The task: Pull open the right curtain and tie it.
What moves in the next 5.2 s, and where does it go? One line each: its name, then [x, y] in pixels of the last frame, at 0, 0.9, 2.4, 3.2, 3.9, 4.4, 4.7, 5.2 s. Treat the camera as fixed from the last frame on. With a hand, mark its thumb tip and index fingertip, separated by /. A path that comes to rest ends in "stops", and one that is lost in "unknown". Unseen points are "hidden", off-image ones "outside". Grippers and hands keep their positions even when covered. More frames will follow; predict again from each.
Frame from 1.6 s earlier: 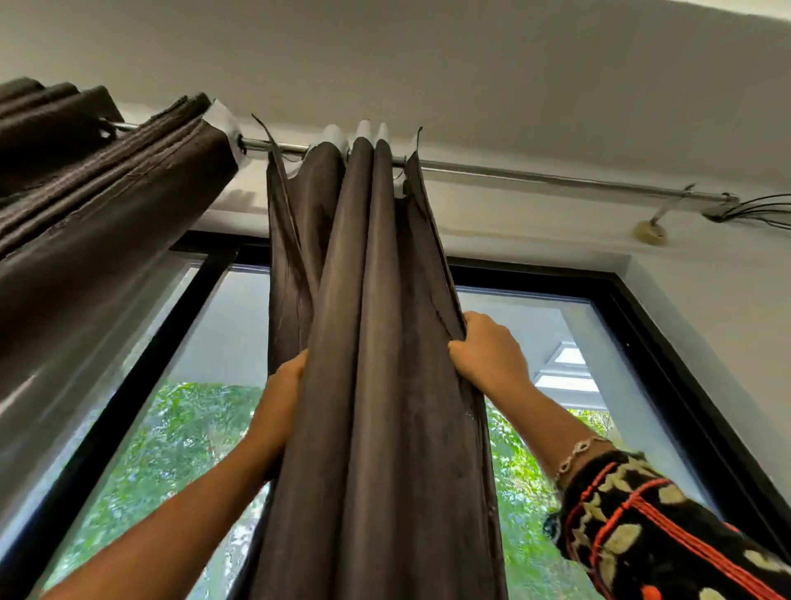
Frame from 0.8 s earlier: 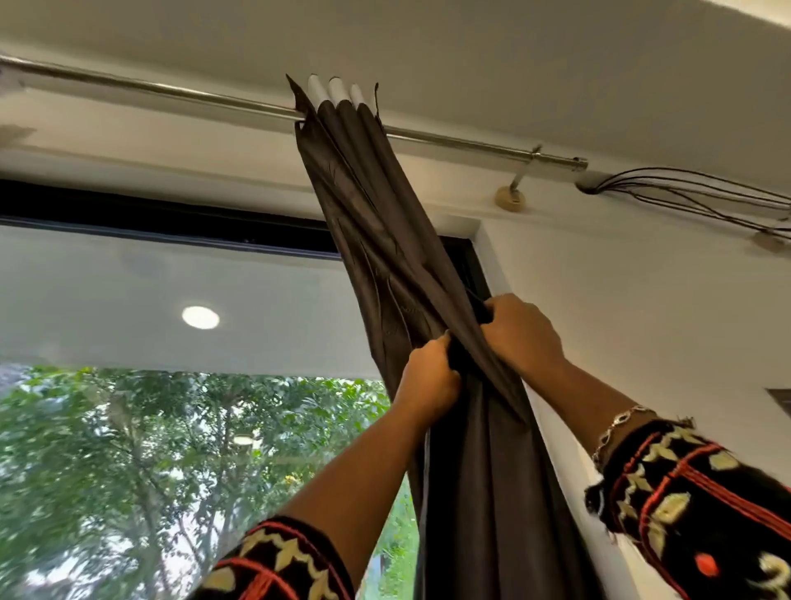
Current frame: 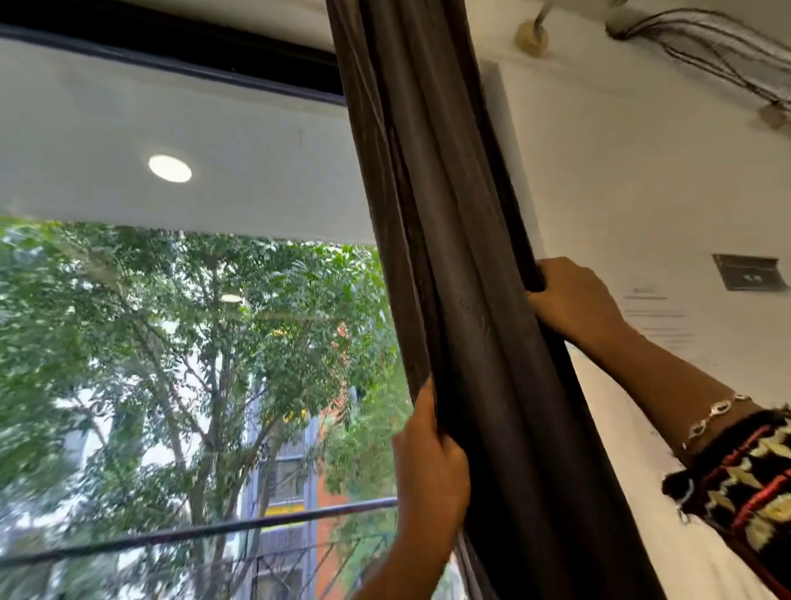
dark brown curtain: [482, 322] outside outside outside outside outside outside outside
left hand: [433, 448]/[438, 381] outside outside outside outside outside outside outside
right hand: [516, 291]/[532, 301] outside unknown

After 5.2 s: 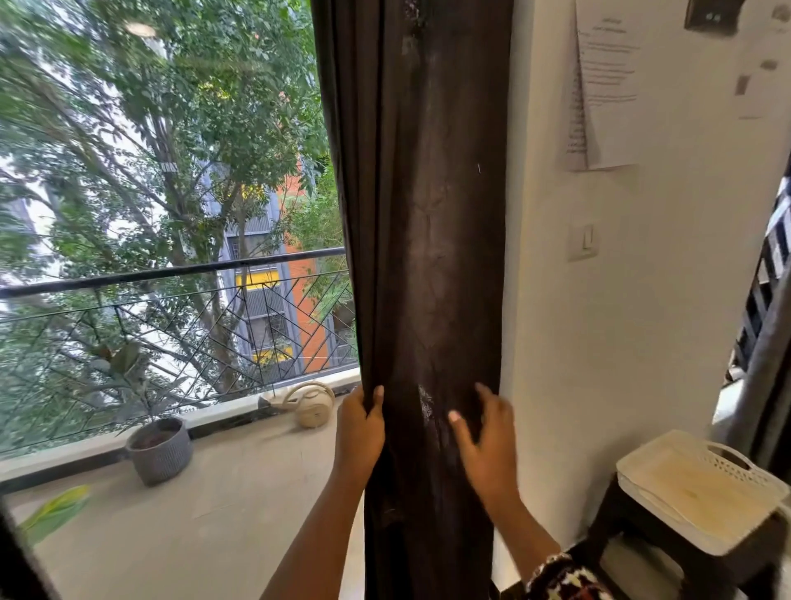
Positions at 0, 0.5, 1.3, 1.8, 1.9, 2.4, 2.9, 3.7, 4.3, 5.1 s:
dark brown curtain: [426, 297] [426, 296] [373, 324] [376, 329] [378, 330] [370, 337] [359, 344] [358, 349] [360, 354] [354, 352]
brown fabric tieback: hidden [357, 508] [357, 508] [357, 508] [357, 508] [357, 508] [357, 508] [357, 461] [361, 458] [356, 426]
left hand: [377, 384]/[379, 378] [379, 384]/[383, 376] [360, 394]/[364, 388] [351, 394]/[351, 385] [352, 392]/[356, 382] [389, 399]/[381, 395] [367, 408]/[367, 392] [359, 393]/[365, 388] [347, 391]/[343, 394] [346, 413]/[350, 409]
right hand: [459, 411]/[487, 381] [458, 420]/[470, 391] [423, 401]/[432, 376] [392, 378]/[392, 363] [394, 385]/[399, 365] [364, 473]/[359, 443] [398, 416]/[381, 415] [365, 442]/[348, 442] [364, 436]/[352, 445] [377, 420]/[370, 410]

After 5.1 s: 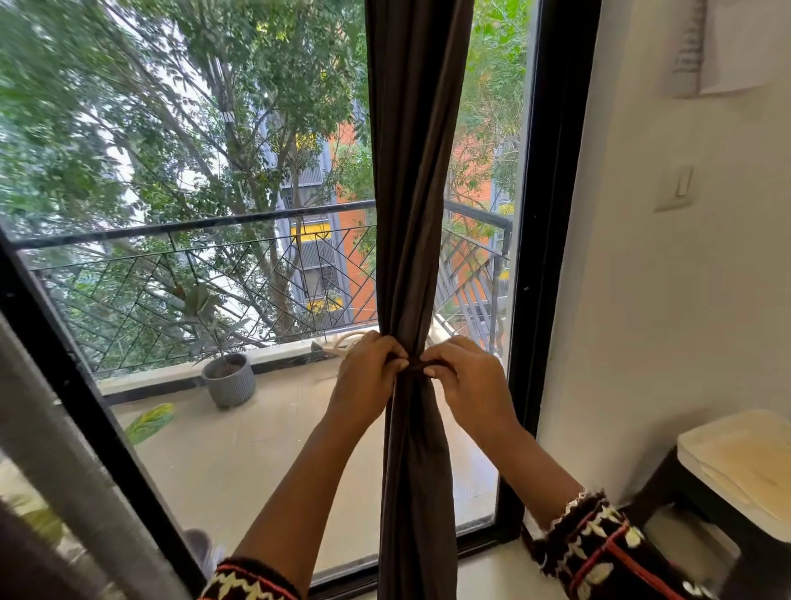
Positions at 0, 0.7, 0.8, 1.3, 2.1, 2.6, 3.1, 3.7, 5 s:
dark brown curtain: [407, 297] [408, 290] [407, 292] [418, 296] [420, 290] [428, 238] outside outside outside
brown fabric tieback: [414, 364] [398, 351] [398, 349] [412, 361] [419, 377] [429, 368] hidden hidden hidden
left hand: [397, 357]/[401, 354] [389, 357]/[399, 366] [390, 356]/[400, 364] [395, 364]/[404, 361] [394, 366]/[402, 360] [397, 357]/[399, 343] [479, 136]/[450, 85] outside outside
right hand: [428, 366]/[421, 356] [407, 350]/[403, 341] [416, 361]/[406, 348] [430, 376]/[417, 358] [439, 377]/[443, 380] [466, 382]/[469, 385] [511, 81]/[499, 81] outside outside

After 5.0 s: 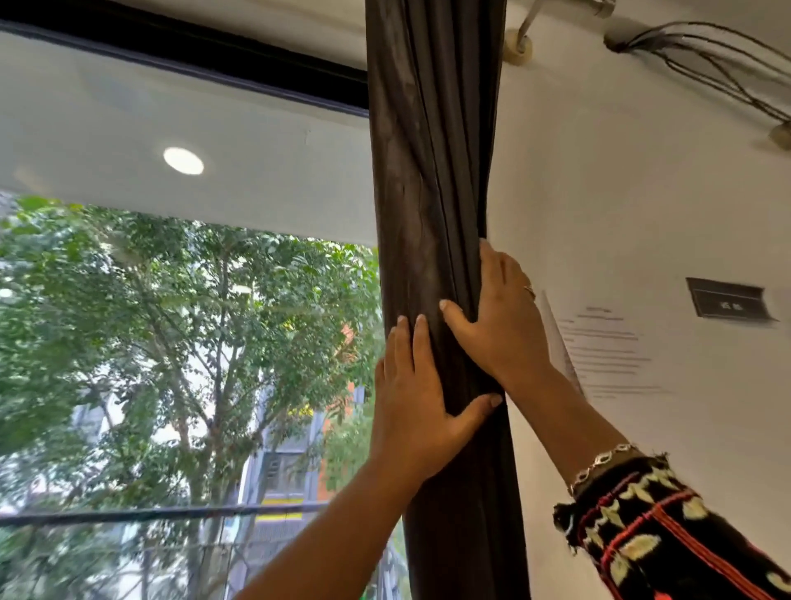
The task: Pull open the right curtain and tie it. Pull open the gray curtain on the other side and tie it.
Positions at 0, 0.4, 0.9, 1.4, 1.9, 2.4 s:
dark brown curtain: [439, 297] [427, 417] [414, 538] outside outside hidden
left hand: [497, 388]/[419, 307] outside/[398, 502] outside outside unknown
right hand: [441, 294]/[483, 235] [459, 474]/[515, 391] outside outside unknown

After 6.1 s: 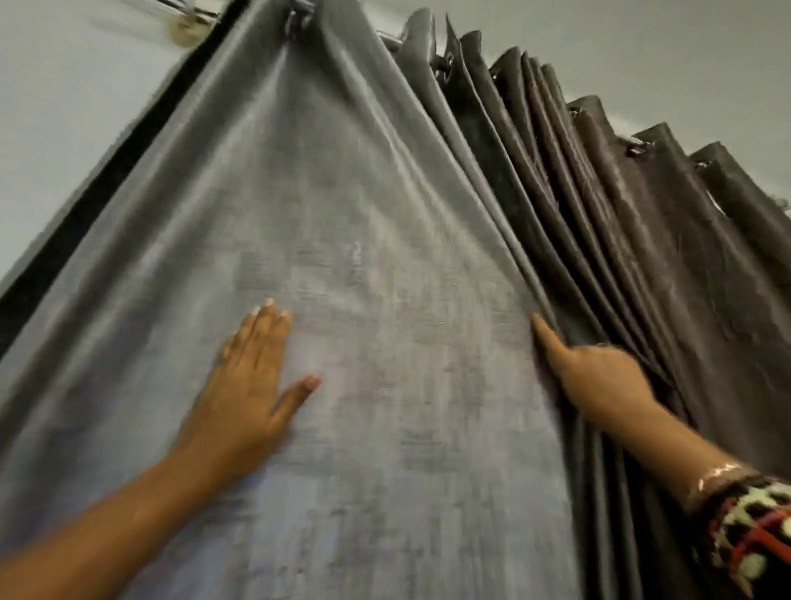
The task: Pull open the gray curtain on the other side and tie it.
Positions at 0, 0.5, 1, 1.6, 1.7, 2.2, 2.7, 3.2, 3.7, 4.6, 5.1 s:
gray curtain: [358, 334] [392, 309] [351, 305] [308, 330] [303, 333] [328, 303] [327, 302] [343, 300] [325, 293] [363, 304] [358, 307]
left hand: [324, 386]/[289, 310] [326, 347]/[280, 315] [239, 323]/[212, 268] [49, 260]/outside [47, 277]/[18, 272] [6, 275]/outside [46, 271]/[34, 300] [73, 291]/[43, 321] [51, 290]/[46, 317] [98, 307]/[81, 328] [92, 315]/[75, 343]
right hand: [568, 356]/[536, 307] [732, 356]/[725, 355] [568, 312]/[572, 323] [282, 222]/[319, 245] [300, 226]/[306, 238] [98, 151]/[118, 155] [205, 156]/[233, 214] [402, 251]/[423, 266] [248, 196]/[253, 200] [417, 254]/[471, 233] [392, 266]/[393, 278]

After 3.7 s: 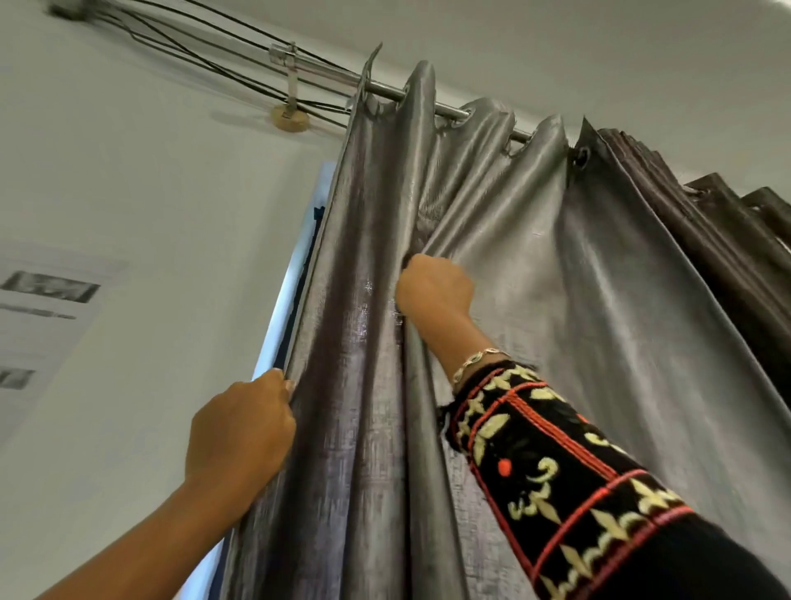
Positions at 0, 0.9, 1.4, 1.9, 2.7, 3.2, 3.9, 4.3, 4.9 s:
gray curtain: [445, 353] [497, 365] [491, 370] [438, 353] [481, 358] [378, 341] [311, 334] [452, 335] [644, 328]
left hand: [275, 377]/[274, 403] [313, 391]/[313, 414] [305, 398]/[311, 429] [293, 393]/[293, 417] [304, 387]/[298, 413] [254, 369]/[247, 396] [221, 335]/[229, 319] [430, 375]/[429, 351] [678, 366]/[665, 354]
right hand: [421, 277]/[414, 278] [566, 320]/[616, 298] [548, 333]/[540, 342] [419, 270]/[412, 275] [623, 331]/[650, 342] [474, 281]/[467, 285] [362, 271]/[362, 277] [520, 324]/[514, 308] [690, 337]/[676, 331]

